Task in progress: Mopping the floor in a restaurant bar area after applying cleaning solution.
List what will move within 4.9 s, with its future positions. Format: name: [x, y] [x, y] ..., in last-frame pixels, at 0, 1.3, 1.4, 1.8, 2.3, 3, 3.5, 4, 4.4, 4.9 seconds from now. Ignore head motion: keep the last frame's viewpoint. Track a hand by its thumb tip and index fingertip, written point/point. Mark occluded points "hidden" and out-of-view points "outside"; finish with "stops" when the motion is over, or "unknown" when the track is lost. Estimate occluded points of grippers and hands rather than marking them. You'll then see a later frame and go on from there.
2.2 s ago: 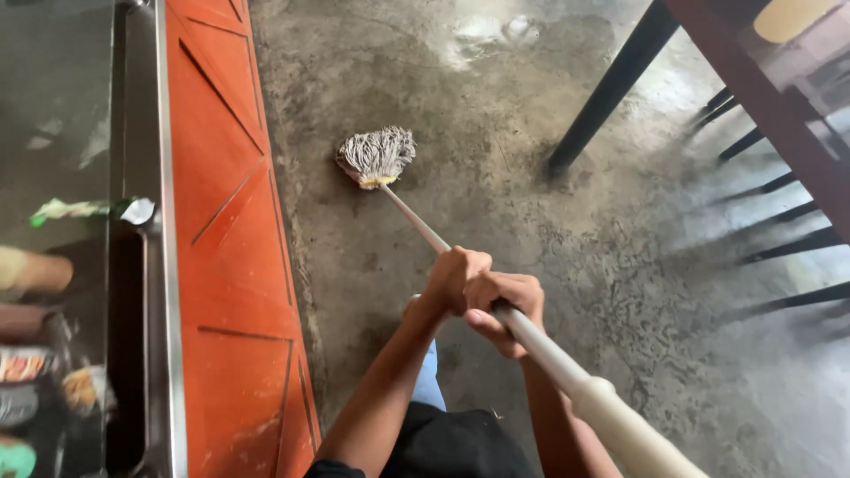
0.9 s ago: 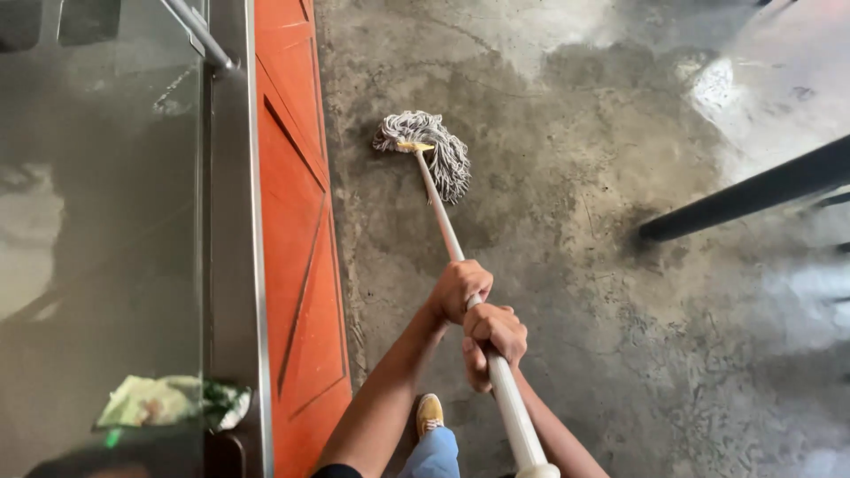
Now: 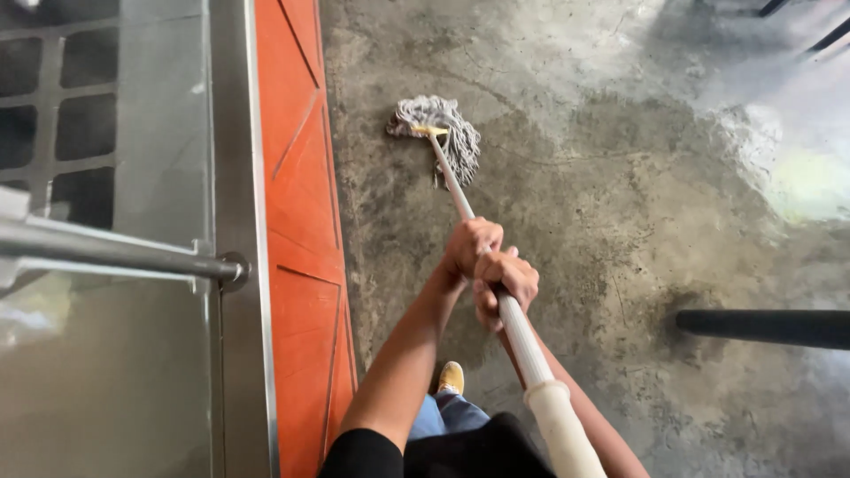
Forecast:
string mop with white handle: [466, 212] outside outside [410, 11] [455, 151] outside outside [527, 93] [511, 118] [552, 25]
left hand: [511, 256]/[490, 252] outside outside [445, 82]/[425, 72] [485, 227]/[466, 216] [480, 79]/[471, 68] [509, 60]/[504, 43] [539, 179]/[528, 166] [513, 198]/[506, 189] [538, 101]/[534, 91]
right hand: [480, 277]/[493, 287] outside outside [392, 68]/[412, 68] [461, 230]/[472, 248] [467, 19]/[476, 26] outside/[524, 10] [547, 134]/[552, 155] [527, 175]/[531, 193] [572, 49]/[580, 58]

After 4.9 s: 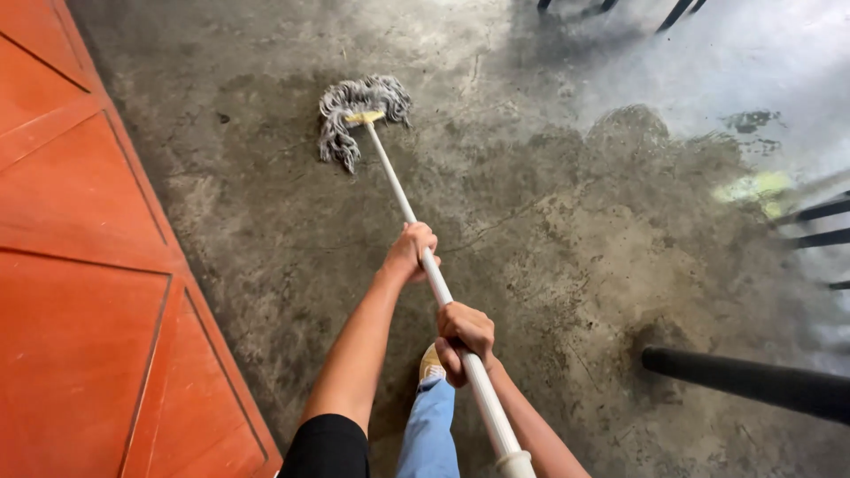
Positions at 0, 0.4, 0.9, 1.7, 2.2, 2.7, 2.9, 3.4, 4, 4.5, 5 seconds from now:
string mop with white handle: [410, 219] [459, 144] [536, 333] [552, 418] [549, 207] [569, 163] [614, 217] outside [685, 303] [648, 189] [686, 341]
left hand: [435, 259]/[425, 254] [478, 191]/[470, 181] [552, 329]/[538, 325] [554, 411]/[541, 402] [554, 249]/[544, 240] [566, 213]/[555, 202] [610, 255]/[592, 243] [689, 449]/[682, 437] [663, 321]/[647, 313] [641, 242]/[619, 227] [659, 354]/[651, 344]
right hand: [441, 339]/[455, 343] [512, 228]/[526, 239] outside outside [614, 334]/[624, 339] [632, 273]/[648, 277] [707, 358]/[732, 363] outside outside [760, 305]/[759, 315] outside

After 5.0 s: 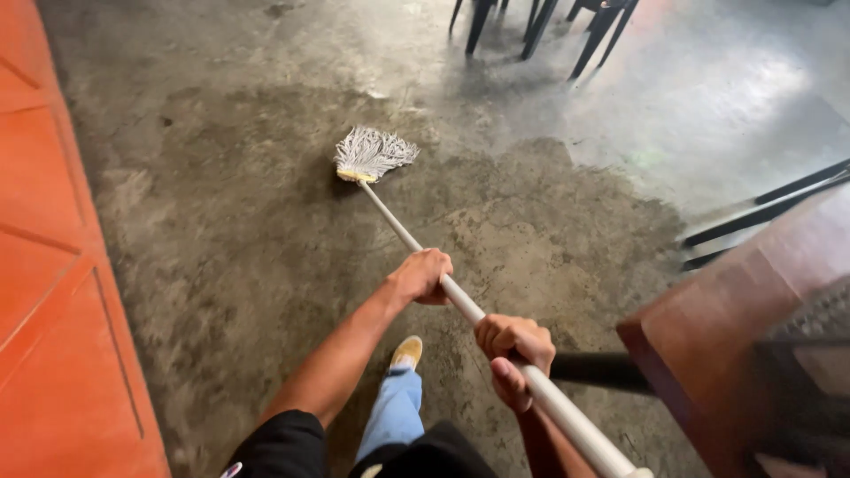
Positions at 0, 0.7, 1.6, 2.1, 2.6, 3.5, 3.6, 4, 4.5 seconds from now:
string mop with white handle: [417, 248] outside [170, 364] [52, 353] outside outside outside outside outside
left hand: [446, 296]/[439, 286] outside [269, 355]/[251, 356] [183, 348]/[161, 343] outside outside outside outside outside
right hand: [496, 362]/[504, 359] outside outside/[227, 471] outside outside outside outside outside unknown

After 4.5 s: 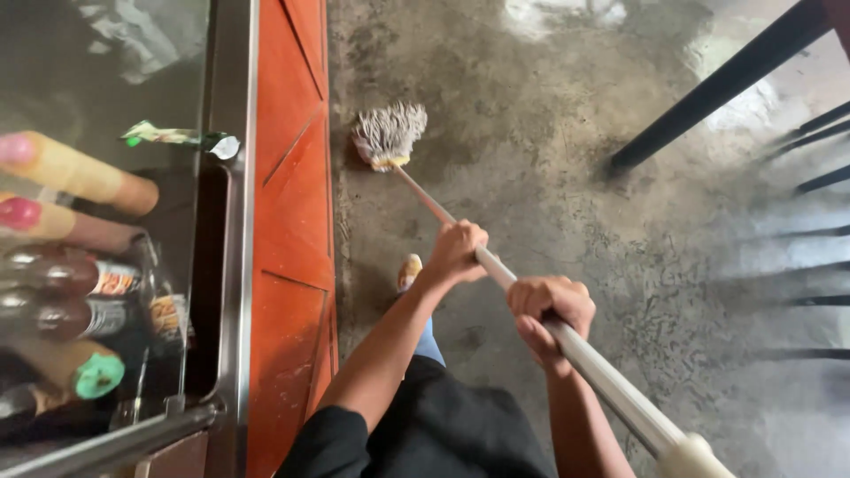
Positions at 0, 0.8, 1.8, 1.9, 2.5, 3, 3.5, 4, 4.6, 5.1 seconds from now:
string mop with white handle: [446, 219] [455, 229] [462, 402] outside outside [441, 389] outside outside [455, 367] [474, 10]
left hand: [500, 258]/[478, 252] [479, 262]/[461, 260] [498, 372]/[475, 365] [518, 421]/[495, 413] outside [471, 375]/[451, 368] outside outside [460, 308]/[452, 288] [466, 122]/[455, 135]
right hand: [522, 319]/[537, 324] [498, 349]/[507, 347] outside outside outside outside outside outside [387, 366]/[406, 368] [418, 8]/[436, 58]

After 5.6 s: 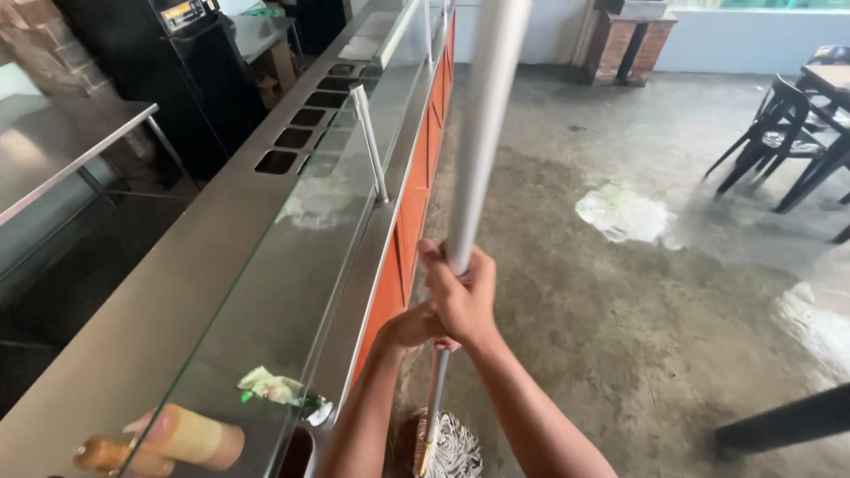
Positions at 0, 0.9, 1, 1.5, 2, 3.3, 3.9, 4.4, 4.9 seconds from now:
string mop with white handle: [460, 252] [335, 283] [344, 282] [346, 290] [338, 301] outside stops
left hand: [462, 337]/[452, 343] [397, 336]/[374, 328] [389, 321]/[381, 316] [395, 325]/[375, 319] [405, 340]/[354, 327] outside outside outside outside
right hand: [428, 245]/[435, 272] [342, 314]/[352, 301] [343, 312]/[349, 319] [350, 303]/[354, 296] [345, 320]/[363, 277] outside outside outside outside

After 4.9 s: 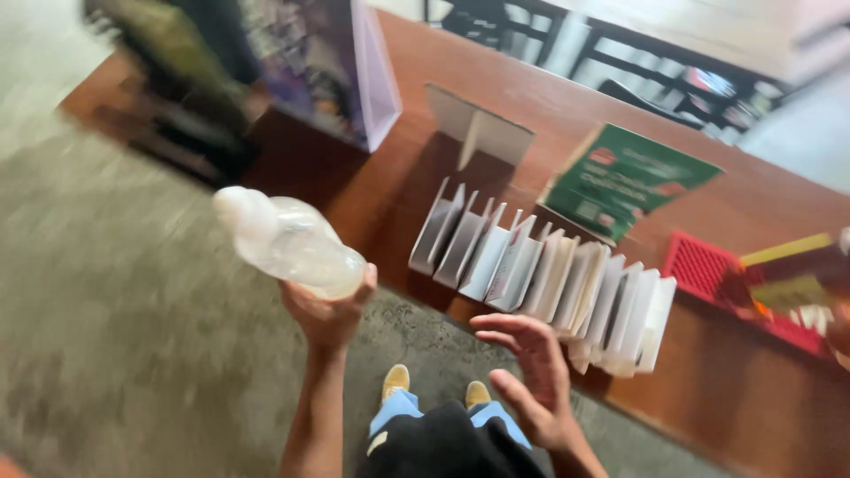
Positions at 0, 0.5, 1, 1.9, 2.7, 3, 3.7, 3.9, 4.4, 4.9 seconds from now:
clear squeeze bottle of yellowish cleaner: [295, 247] outside outside outside outside outside outside outside outside outside
left hand: [367, 269]/[303, 246] outside outside outside outside outside outside outside outside outside
right hand: [496, 374]/[504, 320] outside outside outside outside outside outside outside outside outside

